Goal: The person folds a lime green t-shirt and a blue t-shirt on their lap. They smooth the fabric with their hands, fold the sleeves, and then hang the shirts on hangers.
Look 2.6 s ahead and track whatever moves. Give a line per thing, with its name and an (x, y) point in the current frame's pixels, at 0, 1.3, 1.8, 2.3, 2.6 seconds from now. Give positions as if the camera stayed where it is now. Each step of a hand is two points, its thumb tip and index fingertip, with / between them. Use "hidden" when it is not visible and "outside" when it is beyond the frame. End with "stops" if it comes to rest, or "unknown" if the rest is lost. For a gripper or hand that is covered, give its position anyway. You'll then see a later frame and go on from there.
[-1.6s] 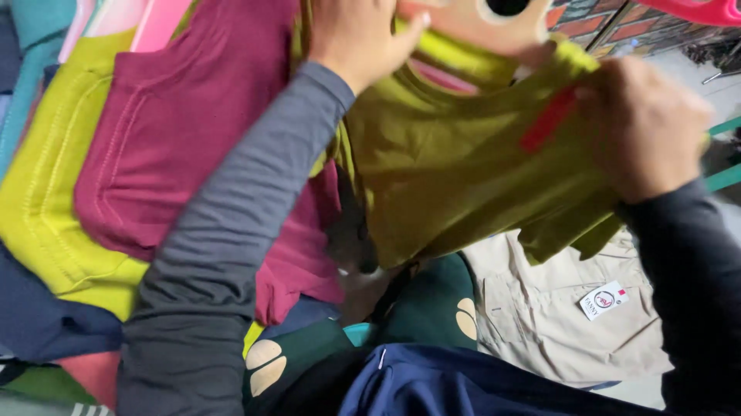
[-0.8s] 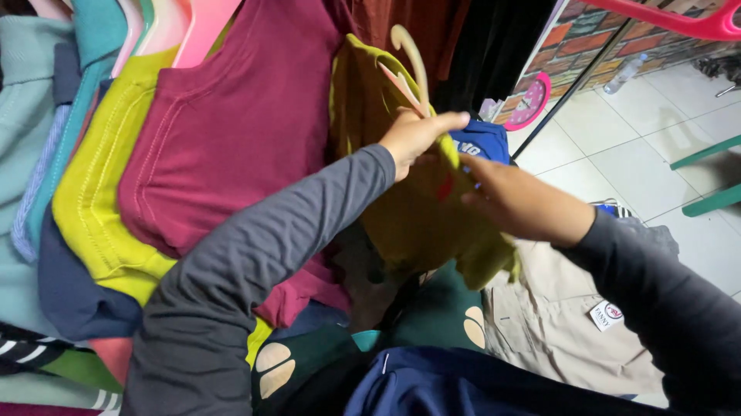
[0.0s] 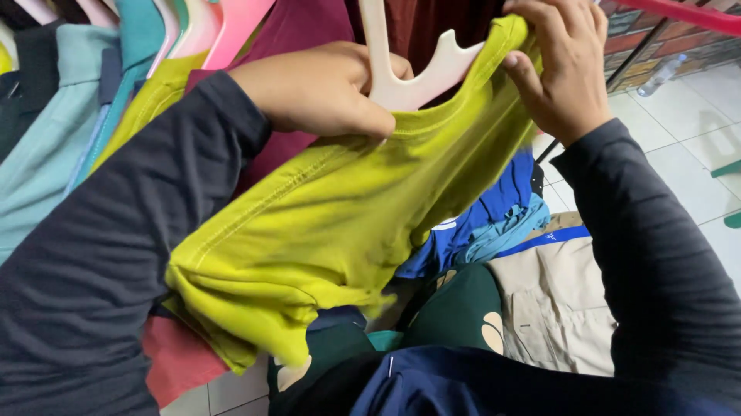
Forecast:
lime green t-shirt: (347, 220) (361, 252) (316, 204) (316, 170) (316, 171)
pale pink and cream hanger: (403, 90) (442, 145) (349, 3) outside outside
left hand: (380, 127)/(402, 107) (396, 206)/(434, 133) (326, 55)/(339, 7) outside outside
right hand: (505, 56)/(520, 11) (521, 67)/(520, 39) (370, 18)/outside outside outside

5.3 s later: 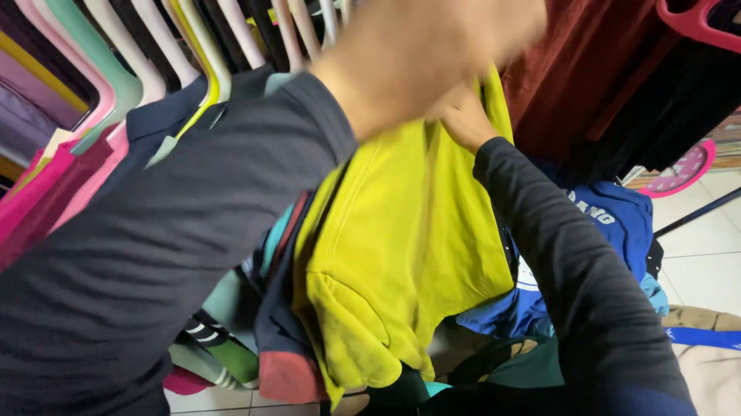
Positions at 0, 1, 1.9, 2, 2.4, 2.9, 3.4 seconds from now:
lime green t-shirt: (399, 237) (404, 239) (387, 237) (388, 236) (392, 230) (382, 226) (382, 224)
pale pink and cream hanger: hidden (411, 36) (411, 41) (412, 40) (417, 37) (415, 48) (398, 50)
right hand: (428, 95)/(444, 55) (422, 130)/(447, 107) (441, 88)/(462, 68) (449, 63)/(470, 37) (446, 21)/outside (432, 25)/(409, 28) (424, 16)/(416, 38)

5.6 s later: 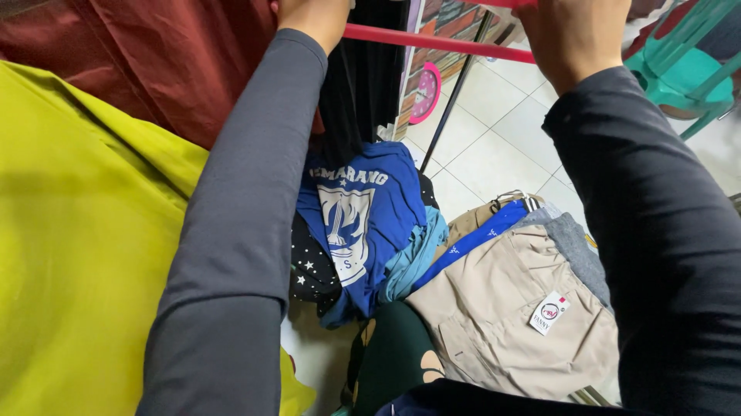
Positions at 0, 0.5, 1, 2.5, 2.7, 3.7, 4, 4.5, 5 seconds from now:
pink hanger with cream hook: (475, 23) (481, 51) (487, 83) (433, 249) (434, 238) (387, 225) (391, 217) (440, 260) (420, 246)
blue t-shirt with white Semarang print: (357, 220) (357, 220) (357, 220) (357, 220) (357, 220) (319, 195) (313, 206) (333, 232) (346, 226)

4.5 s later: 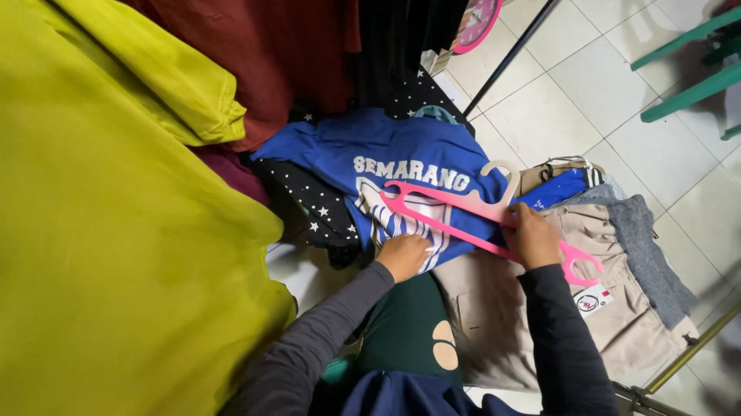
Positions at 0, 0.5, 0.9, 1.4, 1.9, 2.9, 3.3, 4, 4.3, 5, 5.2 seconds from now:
pink hanger with cream hook: (480, 217) (460, 198) (454, 201) (454, 197) (454, 197) (457, 233) (489, 211) (466, 204) (465, 212) (500, 174) (510, 179)
blue t-shirt with white Semarang print: (399, 191) (406, 194) (407, 193) (411, 193) (408, 191) (407, 220) (407, 222) (416, 231) (411, 240) (418, 244) (416, 250)
left hand: (429, 252)/(426, 247) (399, 213)/(390, 179) (399, 217)/(385, 182) (392, 147)/(391, 122) (385, 150)/(367, 112) (365, 206)/(361, 185) (364, 194)/(365, 177) (356, 193)/(357, 180) (347, 196)/(355, 182) (349, 215)/(355, 212) (352, 218)/(357, 215)
right hand: (507, 231)/(513, 212) (473, 201)/(482, 187) (469, 205)/(479, 189) (468, 202)/(478, 189) (469, 202)/(479, 188) (486, 230)/(486, 224) (528, 210)/(522, 192) (487, 199)/(492, 189) (479, 210)/(492, 195) (516, 176)/(536, 162) (522, 174)/(543, 168)

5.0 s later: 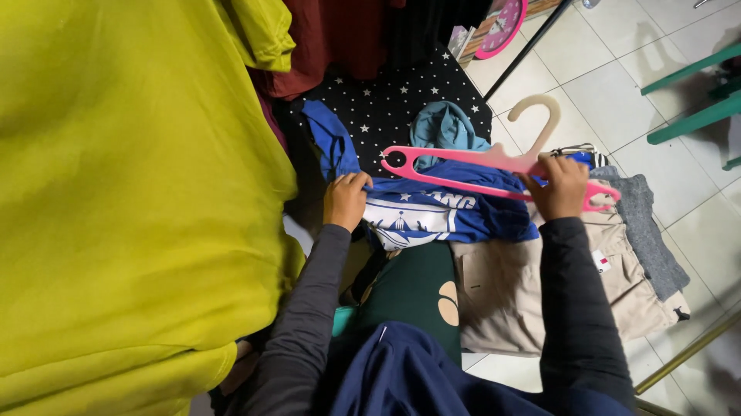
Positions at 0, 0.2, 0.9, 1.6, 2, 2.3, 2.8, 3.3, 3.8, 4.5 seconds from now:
pink hanger with cream hook: (504, 169) (514, 169) (491, 177) (474, 181) (451, 183) (442, 183) (442, 185) (444, 186) (443, 194) (445, 193)
left hand: (361, 190)/(367, 186) (364, 191)/(370, 187) (381, 194)/(378, 184) (393, 189)/(392, 183) (413, 186)/(413, 181) (419, 182)/(415, 179) (423, 182)/(421, 178) (428, 182)/(425, 179) (437, 198)/(440, 192) (397, 191)/(400, 179)
right hand: (518, 171)/(538, 159) (525, 165)/(545, 159) (498, 165)/(512, 169) (492, 177)/(504, 179) (464, 179)/(475, 178) (453, 181)/(463, 181) (453, 184)/(461, 184) (454, 186)/(463, 189) (444, 194)/(454, 194) (450, 197)/(461, 192)

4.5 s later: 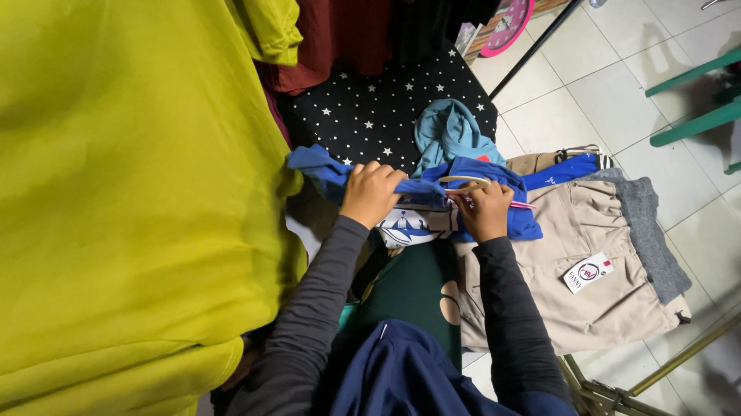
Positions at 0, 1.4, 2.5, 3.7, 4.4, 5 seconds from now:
pink hanger with cream hook: (446, 193) (418, 144) (399, 106) (375, 139) (387, 139) (389, 142)
blue t-shirt with white Semarang print: (426, 206) (404, 192) (402, 172) (380, 189) (362, 194) (357, 195)
left hand: (397, 190)/(401, 178) (376, 166)/(374, 152) (327, 149)/(328, 121) (310, 174)/(304, 146) (324, 170)/(316, 148) (320, 167)/(325, 149)
right hand: (450, 197)/(462, 193) (405, 192)/(428, 194) (509, 128)/(531, 91) (514, 131)/(519, 97) (477, 163)/(481, 133) (471, 164)/(468, 97)

